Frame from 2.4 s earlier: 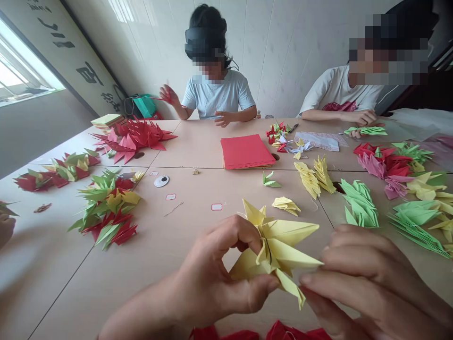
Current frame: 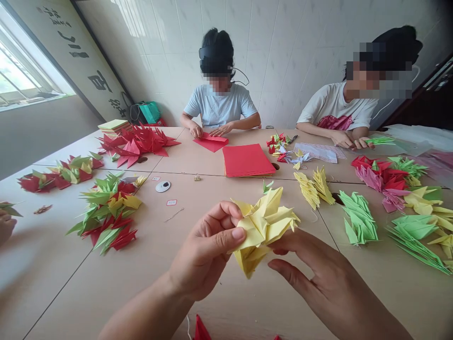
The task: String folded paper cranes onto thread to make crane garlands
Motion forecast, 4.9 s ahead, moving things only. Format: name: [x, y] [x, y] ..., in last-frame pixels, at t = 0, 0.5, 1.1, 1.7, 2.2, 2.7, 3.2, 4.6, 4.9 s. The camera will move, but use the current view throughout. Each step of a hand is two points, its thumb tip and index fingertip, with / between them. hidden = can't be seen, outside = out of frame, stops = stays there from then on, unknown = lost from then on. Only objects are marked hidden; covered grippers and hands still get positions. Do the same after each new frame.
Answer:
string of yellow paper cranes: [260, 230] [274, 256] [274, 255] [266, 245] [276, 248] [269, 253] [270, 253] [256, 248] [253, 245]
left hand: [245, 229]/[241, 222] [249, 231]/[250, 210] [264, 251]/[263, 229] [281, 272]/[271, 240] [276, 263]/[274, 238] [267, 244]/[261, 238] [262, 236]/[250, 238] [254, 250]/[254, 250] [252, 235]/[259, 236]
right hand: [275, 255]/[269, 248] [304, 243]/[303, 246] [314, 233]/[305, 230] [308, 236]/[296, 235] [316, 237]/[304, 237] [294, 250]/[291, 252] [284, 268]/[284, 221] [275, 245]/[271, 241] [268, 228]/[265, 234]

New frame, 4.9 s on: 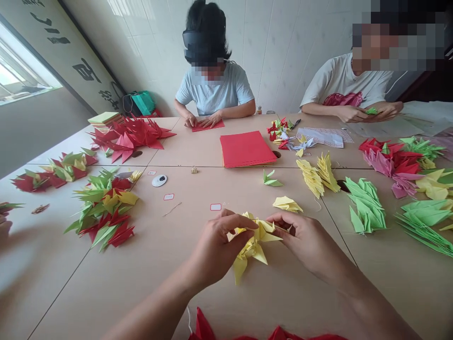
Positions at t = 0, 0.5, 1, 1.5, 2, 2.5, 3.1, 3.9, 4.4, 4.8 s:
string of yellow paper cranes: [251, 241] [248, 231] [245, 213] [247, 212] [250, 209] [249, 207] [250, 207] [251, 204] [252, 203] [250, 207]
left hand: [250, 231]/[258, 231] [241, 211]/[249, 215] [251, 198]/[249, 197] [260, 207]/[247, 202] [262, 209]/[257, 209] [262, 205]/[252, 206] [259, 199]/[250, 208] [260, 205]/[252, 207] [263, 203]/[254, 203] [268, 208]/[254, 205]
right hand: [267, 222]/[264, 229] [262, 206]/[262, 215] [258, 196]/[259, 200] [256, 204]/[262, 207] [258, 200]/[263, 202] [261, 213]/[260, 213] [269, 210]/[266, 218] [267, 208]/[260, 209] [268, 201]/[259, 204] [268, 205]/[259, 208]

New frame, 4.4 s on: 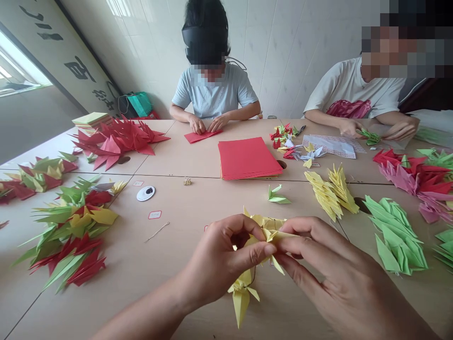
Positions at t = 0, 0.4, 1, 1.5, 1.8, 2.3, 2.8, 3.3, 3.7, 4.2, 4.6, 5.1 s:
string of yellow paper cranes: [260, 247] [258, 253] [261, 248] [261, 249] [260, 249] [261, 247] [261, 250] [263, 247] [261, 248] [264, 262] [270, 273] [273, 276]
left hand: [278, 251]/[264, 246] [286, 261]/[264, 248] [274, 241]/[263, 240] [277, 262]/[265, 241] [260, 262]/[264, 243] [277, 249]/[264, 244] [282, 260]/[260, 247] [276, 247]/[260, 245] [275, 246]/[260, 247] [278, 271]/[265, 258] [283, 288]/[271, 267] [284, 290]/[270, 271]
right hand: [285, 247]/[272, 251] [285, 251]/[270, 255] [287, 246]/[274, 246] [292, 248]/[278, 254] [287, 243]/[276, 253] [286, 248]/[276, 256] [280, 245]/[277, 263] [280, 245]/[278, 256] [279, 249]/[278, 262] [286, 265]/[272, 260] [288, 266]/[277, 273] [291, 268]/[281, 276]

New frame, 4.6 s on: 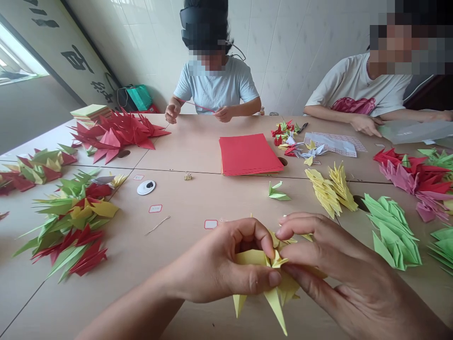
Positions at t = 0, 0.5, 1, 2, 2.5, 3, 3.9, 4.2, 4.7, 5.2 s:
string of yellow paper cranes: [270, 264] [273, 268] [275, 259] [275, 258] [276, 254] [276, 254] [275, 254] [277, 253] [273, 251] [270, 247]
left hand: [284, 279]/[271, 259] [284, 281]/[271, 263] [283, 253]/[272, 251] [285, 250]/[274, 252] [291, 262]/[271, 254] [293, 270]/[269, 251] [281, 271]/[270, 251] [283, 274]/[270, 254] [293, 269]/[264, 261] [284, 251]/[260, 257]
right hand: [288, 258]/[278, 264] [291, 261]/[281, 268] [294, 263]/[289, 262] [303, 261]/[301, 275] [297, 261]/[293, 273] [299, 257]/[293, 271] [297, 254]/[288, 264] [298, 259]/[293, 277] [289, 263]/[285, 279] [285, 257]/[283, 270]

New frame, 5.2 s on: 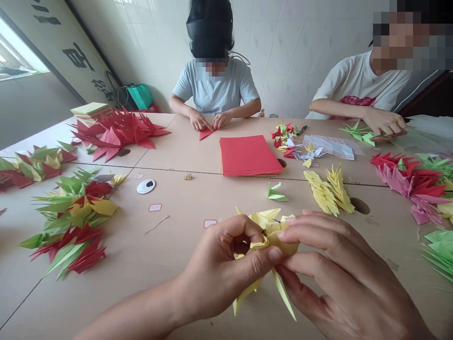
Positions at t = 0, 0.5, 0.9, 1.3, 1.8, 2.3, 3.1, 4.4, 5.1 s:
string of yellow paper cranes: [269, 246] [265, 245] [269, 246] [271, 248] [273, 250] [273, 251] [287, 301] [290, 306] [284, 266]
left hand: [283, 250]/[259, 256] [273, 240]/[251, 249] [278, 242]/[255, 251] [279, 244]/[260, 254] [278, 271]/[264, 252] [283, 271]/[267, 255] [277, 293]/[280, 294] [283, 299]/[278, 299] [277, 273]/[267, 277]
right hand: [283, 256]/[281, 268] [297, 250]/[295, 267] [288, 254]/[286, 259] [287, 253]/[278, 259] [295, 253]/[290, 269] [297, 255]/[291, 264] [296, 291]/[294, 290] [304, 293]/[306, 304] [309, 276]/[306, 283]

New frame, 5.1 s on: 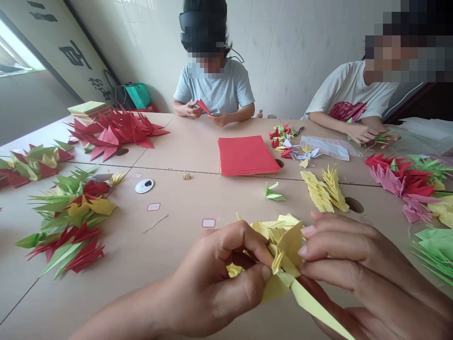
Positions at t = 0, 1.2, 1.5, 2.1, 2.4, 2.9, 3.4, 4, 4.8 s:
string of yellow paper cranes: [279, 261] [271, 241] [276, 265] [273, 280] [274, 275] [273, 270] [262, 244] [266, 240] [269, 275]
left hand: [272, 267]/[263, 271] [267, 267]/[268, 272] [256, 260]/[269, 260] [260, 274]/[270, 274] [260, 271]/[266, 278] [258, 271]/[269, 284] [247, 249]/[253, 268] [252, 250]/[263, 262] [252, 255]/[261, 269]
right hand: [303, 270]/[299, 276] [307, 260]/[294, 258] [315, 263]/[305, 271] [303, 276]/[295, 286] [303, 277]/[299, 290] [302, 271]/[301, 284] [283, 260]/[282, 269] [286, 248]/[286, 256] [300, 262]/[295, 275]

